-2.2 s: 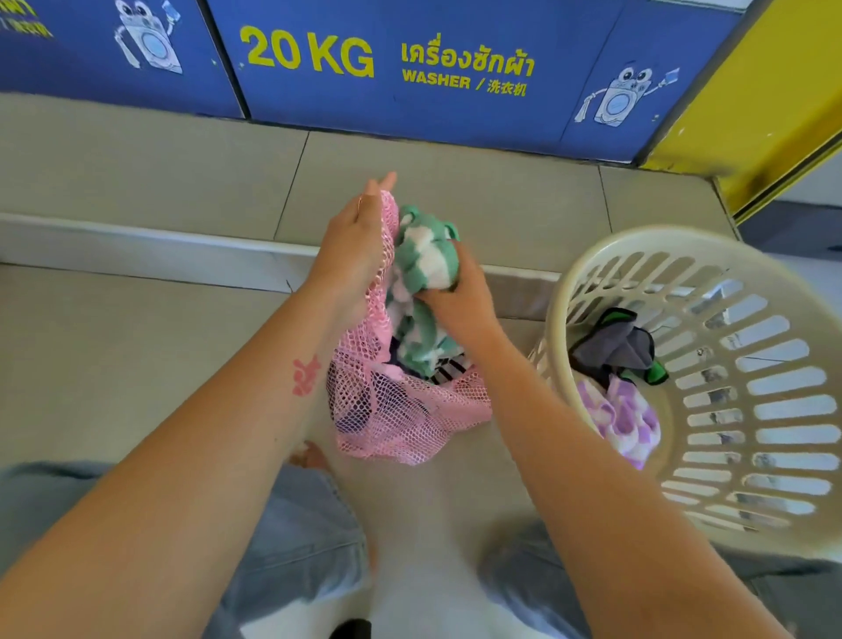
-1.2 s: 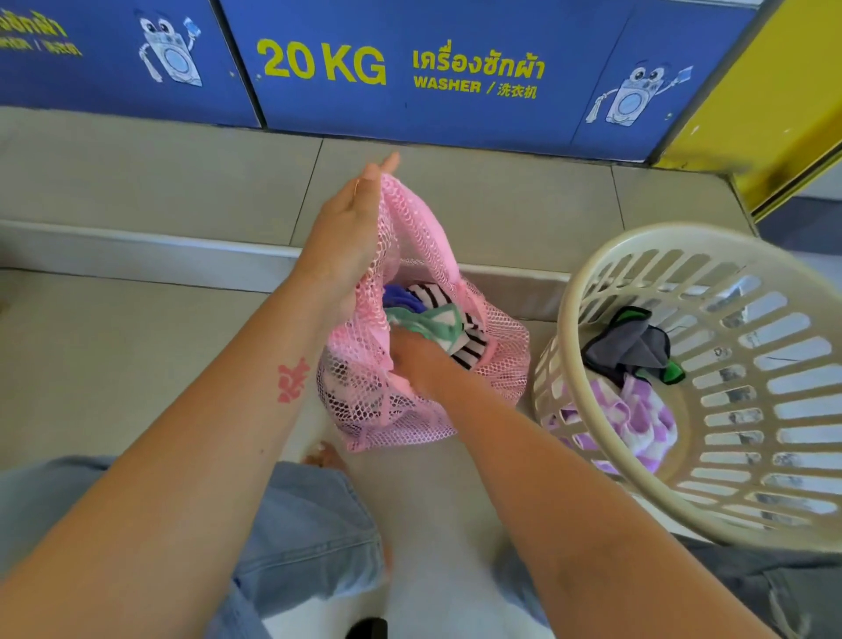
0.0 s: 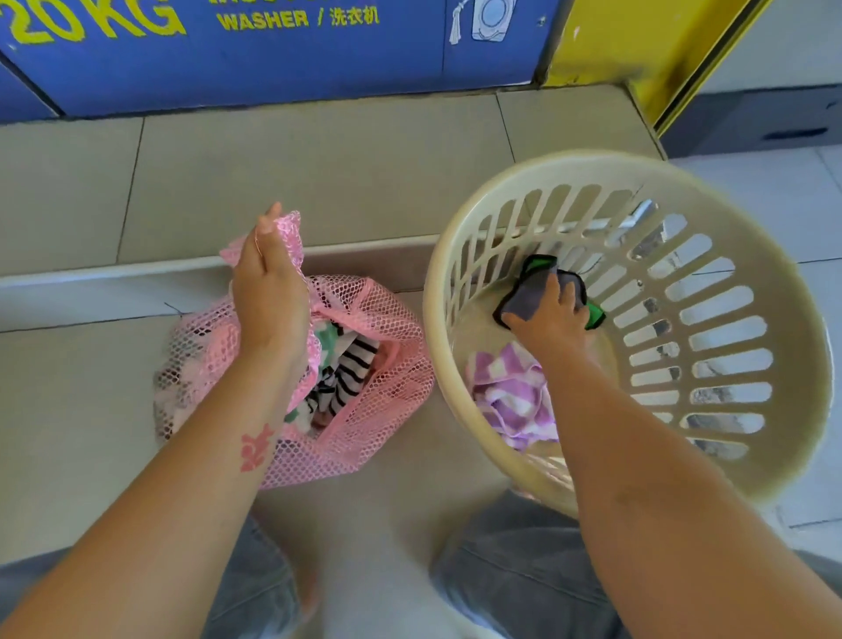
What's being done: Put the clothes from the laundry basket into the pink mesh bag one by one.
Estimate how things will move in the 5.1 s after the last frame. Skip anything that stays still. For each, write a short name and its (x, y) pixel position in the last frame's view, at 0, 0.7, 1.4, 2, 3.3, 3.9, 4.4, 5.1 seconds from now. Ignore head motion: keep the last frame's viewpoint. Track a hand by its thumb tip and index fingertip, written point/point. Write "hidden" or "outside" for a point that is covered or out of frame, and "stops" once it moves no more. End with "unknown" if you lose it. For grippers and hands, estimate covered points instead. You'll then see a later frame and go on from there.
pink mesh laundry bag: (309, 375) (326, 357) (274, 398) (235, 390) (301, 394) (315, 365) (306, 374) (254, 422)
grey and green cloth with black trim: (547, 292) (515, 305) (371, 231) (255, 330) (328, 346) (328, 346) (328, 346) hidden
purple and white striped cloth: (516, 393) (516, 393) (516, 393) (516, 393) (516, 393) (523, 384) (502, 359) (257, 342)
left hand: (260, 221)/(276, 198) (285, 211)/(297, 193) (116, 197)/(156, 166) (42, 187)/(100, 154) (204, 224)/(235, 196) (252, 210)/(274, 190) (227, 207)/(253, 184) (96, 176)/(162, 157)
right hand: (506, 314)/(557, 275) (513, 323)/(520, 295) (350, 259)/(360, 225) (245, 370)/(243, 323) (497, 375)/(534, 314) (513, 405)/(530, 342) (517, 348)/(528, 333) (277, 327)/(276, 317)

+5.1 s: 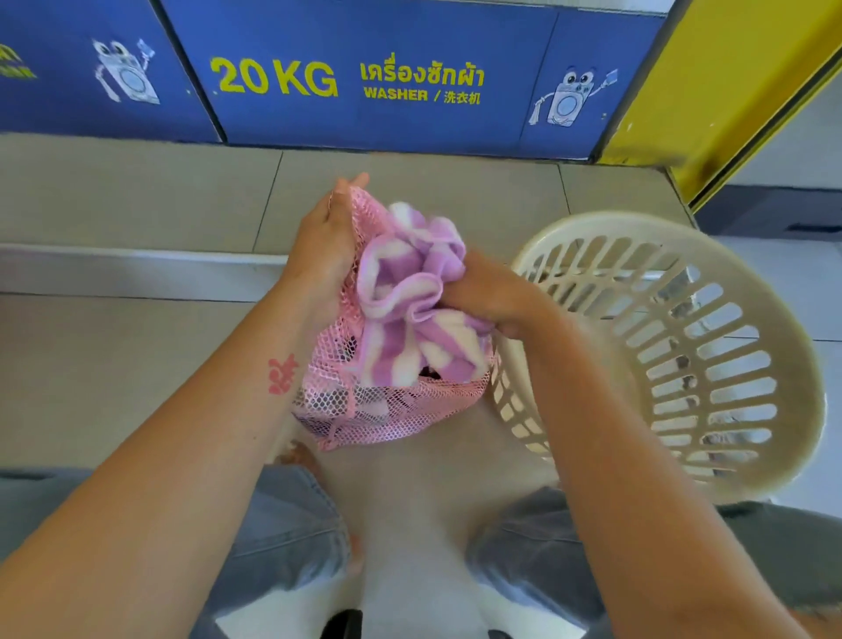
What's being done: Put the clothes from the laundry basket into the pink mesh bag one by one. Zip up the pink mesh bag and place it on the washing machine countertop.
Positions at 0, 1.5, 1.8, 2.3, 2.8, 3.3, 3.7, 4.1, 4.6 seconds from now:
pink mesh laundry bag: (384, 362) (365, 343) (367, 342) (372, 347) (382, 351) (367, 332) (335, 332) stops
purple and white striped cloth: (414, 296) (358, 306) (358, 306) (358, 306) (358, 306) (345, 297) (301, 290) (254, 282) (260, 268)
left hand: (340, 179)/(368, 174) (304, 199)/(336, 200) (312, 220)/(338, 215) (402, 242)/(401, 222) (421, 258)/(412, 278) (358, 168)/(363, 187) (330, 204)/(303, 202) (404, 268)/(396, 277) (360, 258)/(388, 222)
right hand: (416, 295)/(413, 289) (422, 276)/(438, 248) (437, 269)/(435, 271) (439, 269)/(433, 268) (431, 270)/(435, 271) (416, 283)/(410, 280) (416, 282)/(418, 286) (415, 290)/(417, 295) (421, 319)/(420, 322)

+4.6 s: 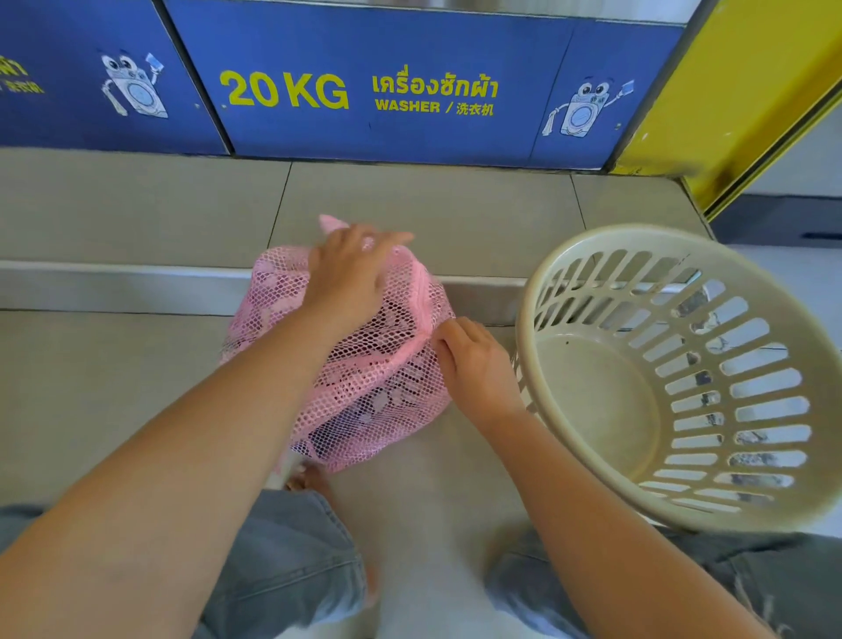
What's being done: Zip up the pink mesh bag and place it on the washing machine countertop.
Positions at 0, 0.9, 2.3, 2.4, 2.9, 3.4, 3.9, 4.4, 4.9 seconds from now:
pink mesh laundry bag: (353, 353) (359, 352) (351, 347) (349, 348) (346, 348) (367, 372) (380, 129) (402, 188) (395, 178)
green and white striped cloth: hidden hidden (303, 381) (305, 380) (305, 388) (348, 398) (339, 174) (371, 198) (379, 174)
purple and white striped cloth: (279, 292) (278, 293) hidden hidden hidden hidden hidden hidden (320, 118)
left hand: (378, 277)/(407, 240) (371, 279)/(393, 252) (283, 288)/(272, 285) (282, 295)/(268, 288) (322, 320)/(276, 305) (318, 311)/(320, 312) (274, 27)/(275, 46) (347, 161)/(315, 130) (403, 235)/(391, 170)
right hand: (443, 341)/(442, 344) (450, 363)/(446, 361) (409, 370)/(444, 331) (399, 367)/(449, 323) (374, 356)/(425, 307) (406, 341)/(419, 307) (444, 88)/(478, 59) (430, 198)/(463, 150) (427, 217)/(464, 166)

